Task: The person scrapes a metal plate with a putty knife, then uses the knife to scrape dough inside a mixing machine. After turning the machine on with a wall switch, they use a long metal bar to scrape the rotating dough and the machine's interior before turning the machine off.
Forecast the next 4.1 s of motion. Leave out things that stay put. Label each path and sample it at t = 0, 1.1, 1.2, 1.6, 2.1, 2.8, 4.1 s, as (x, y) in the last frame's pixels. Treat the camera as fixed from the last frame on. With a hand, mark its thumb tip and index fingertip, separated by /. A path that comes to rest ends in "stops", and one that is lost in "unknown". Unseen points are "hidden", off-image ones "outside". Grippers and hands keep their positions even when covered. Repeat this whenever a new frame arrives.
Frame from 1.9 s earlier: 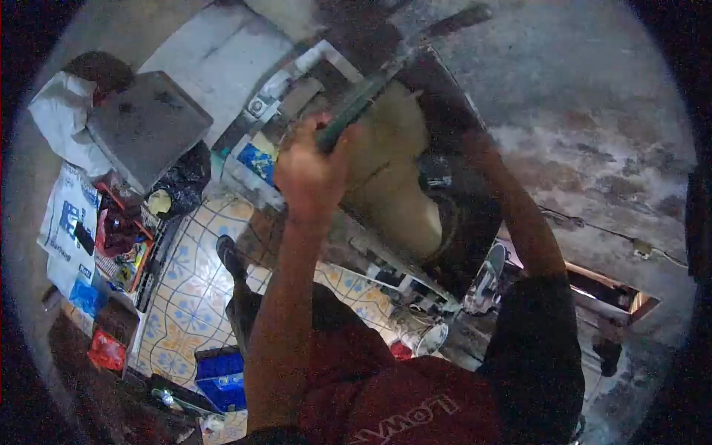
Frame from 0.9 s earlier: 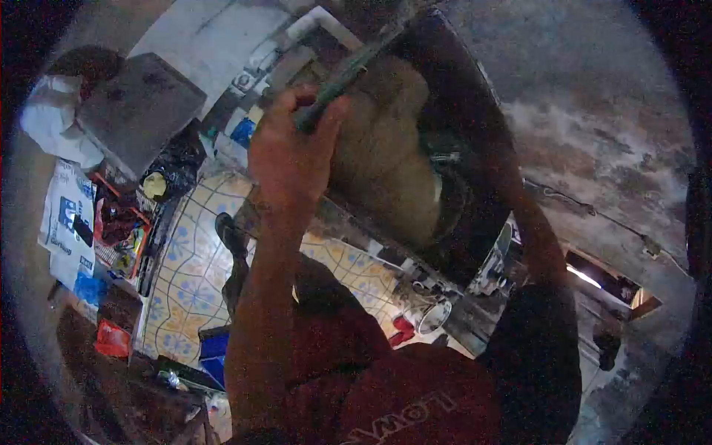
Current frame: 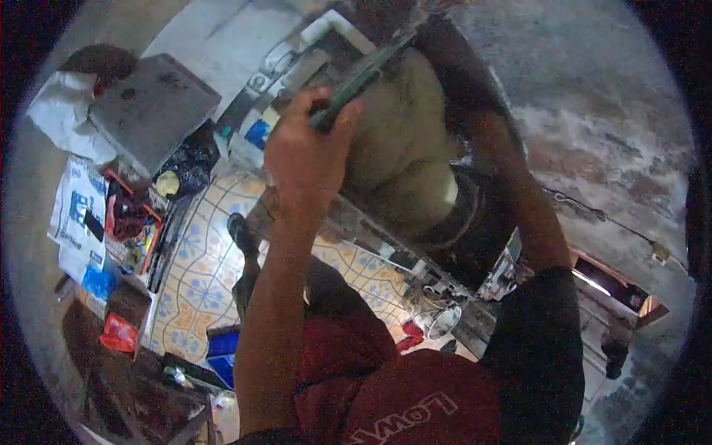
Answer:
metal putty knife: (458, 148) (502, 267) (498, 267) (505, 263) (506, 268) (503, 265) (506, 259)
left hand: (358, 108)/(326, 93) (370, 108)/(333, 104) (373, 110)/(339, 104) (374, 108)/(336, 101) (378, 112)/(345, 105) (375, 110)/(339, 102) (359, 183)/(302, 154)
right hand: (470, 128)/(469, 118) (486, 285)/(493, 278) (483, 282)/(487, 279) (490, 272)/(484, 275) (498, 278)/(488, 276) (493, 274)/(482, 273) (493, 271)/(485, 261)

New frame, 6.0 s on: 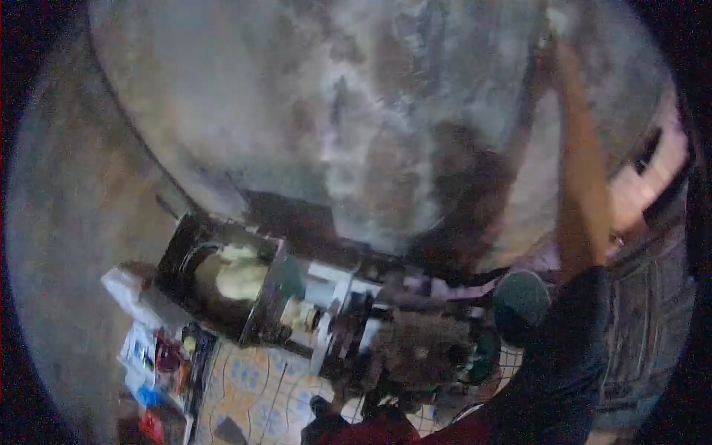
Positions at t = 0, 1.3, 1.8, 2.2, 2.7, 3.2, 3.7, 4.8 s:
metal putty knife: hidden (184, 314) (171, 269) (203, 242) (216, 259) (169, 276) (187, 272) (175, 280)
left hand: (251, 432)/(251, 434) (192, 360)/(194, 350) (152, 267)/(155, 266) (157, 261)/(159, 261) (157, 262)/(160, 263) (148, 259)/(154, 258) (148, 262)/(155, 261) (144, 264)/(153, 263)
right hand: (541, 35)/(539, 42) (184, 345)/(189, 336) (172, 292)/(175, 285) (199, 252)/(204, 251) (212, 262)/(217, 267) (174, 280)/(181, 286) (183, 281)/(188, 291) (177, 283)/(183, 285)

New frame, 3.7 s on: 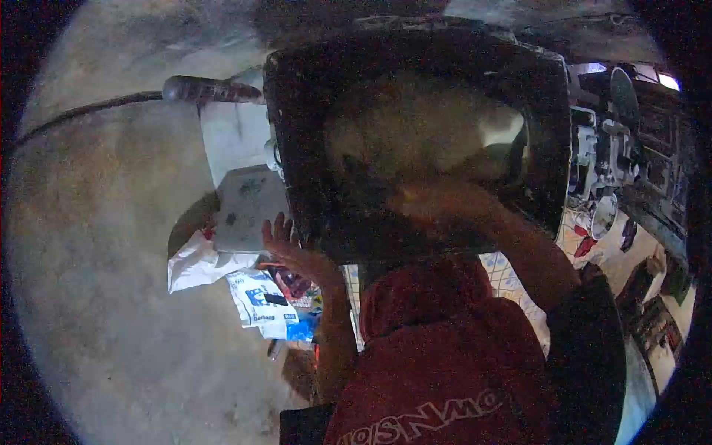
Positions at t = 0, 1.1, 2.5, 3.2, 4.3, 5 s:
metal putty knife: (366, 181) (378, 223) (371, 194) (367, 197) hidden hidden
left hand: (276, 247)/(268, 222) (267, 258)/(265, 228) (270, 244)/(273, 220) (269, 249)/(272, 223) (268, 243)/(273, 222) (273, 240)/(274, 221)
right hand: (384, 206)/(398, 214) (420, 231)/(425, 221) (390, 191)/(391, 184) (382, 200)/(377, 192) (513, 195)/(505, 184) (485, 197)/(485, 187)

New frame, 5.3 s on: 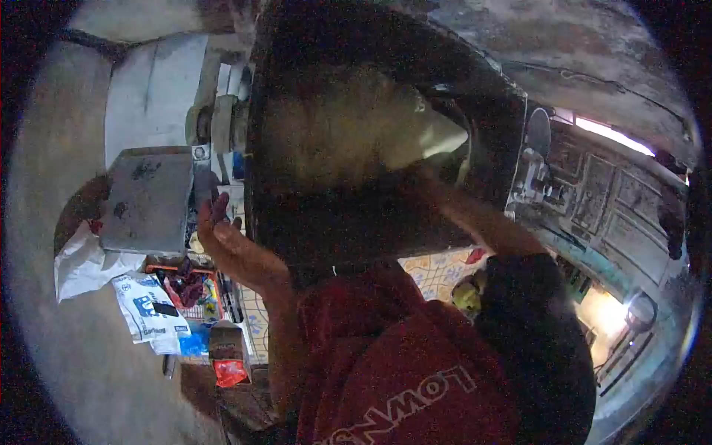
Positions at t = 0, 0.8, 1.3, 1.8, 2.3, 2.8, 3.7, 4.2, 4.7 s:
metal putty knife: hidden (433, 193) (431, 193) (439, 188) (444, 202) (476, 109) (434, 97) (421, 84) (398, 67)
left hand: (214, 227)/(203, 205) (239, 207)/(206, 201) stops
right hand: (406, 195)/(413, 193) (456, 191)/(454, 197) (457, 193)/(456, 194) (457, 173)/(457, 171) (467, 196)/(470, 187) (485, 114)/(486, 110) (456, 102)/(459, 95) (446, 97)/(442, 90) (407, 83)/(401, 67)

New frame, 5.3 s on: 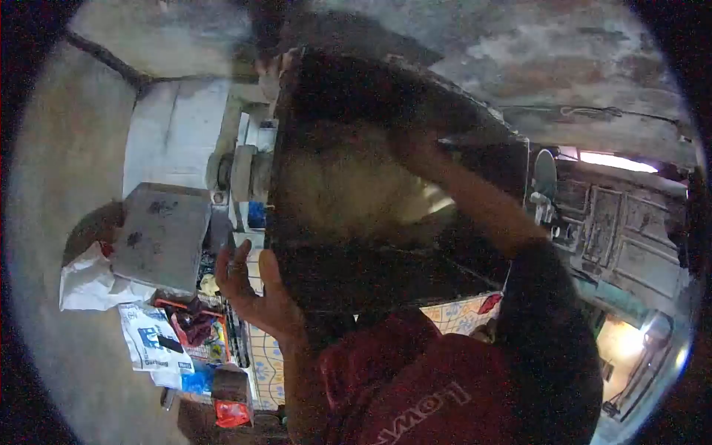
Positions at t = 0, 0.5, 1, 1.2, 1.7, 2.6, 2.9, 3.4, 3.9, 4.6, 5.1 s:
metal putty knife: (435, 140) (451, 150) (451, 153) (439, 146) (376, 187) (324, 172) (387, 170) (461, 158) hidden hidden hidden
left hand: (263, 254)/(226, 249) (262, 253)/(229, 247) (264, 252)/(229, 248) (263, 251)/(229, 248) (263, 253)/(235, 246) (261, 253)/(241, 246) (260, 252)/(240, 246) (257, 255)/(241, 247) (265, 250)/(245, 244) stops
right hand: (401, 132)/(398, 120) (467, 149)/(469, 140) (476, 152)/(477, 143) (442, 147)/(442, 137) (413, 184)/(411, 174) (393, 174)/(383, 161) (420, 179)/(409, 171) (479, 176)/(478, 171) (497, 197)/(498, 192) (458, 250)/(457, 248) (448, 241)/(445, 241)

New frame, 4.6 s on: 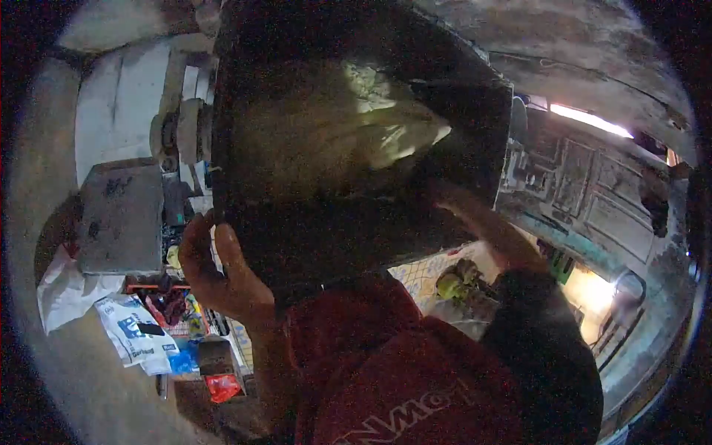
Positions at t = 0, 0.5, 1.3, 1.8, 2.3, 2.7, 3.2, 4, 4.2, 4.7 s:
metal putty knife: hidden hidden (308, 199) (171, 389) (203, 383) (218, 381) (223, 376) (240, 378) (235, 380) (241, 383)
left hand: (217, 229)/(199, 221) (217, 228)/(196, 222) (385, 278)/(363, 261) (251, 403)/(241, 383) (258, 388)/(243, 377) (267, 384)/(254, 372) (275, 379)/(267, 370) (285, 381)/(282, 373) (279, 384)/(280, 377) (277, 384)/(276, 377)
right hand: (434, 197)/(433, 194) (421, 186)/(418, 186) (372, 240)/(336, 240) (310, 127)/(314, 98) (320, 114)/(326, 88) (352, 99)/(357, 76) (335, 101)/(342, 80) (319, 79)/(324, 62) (303, 104)/(310, 87) (326, 105)/(332, 88)

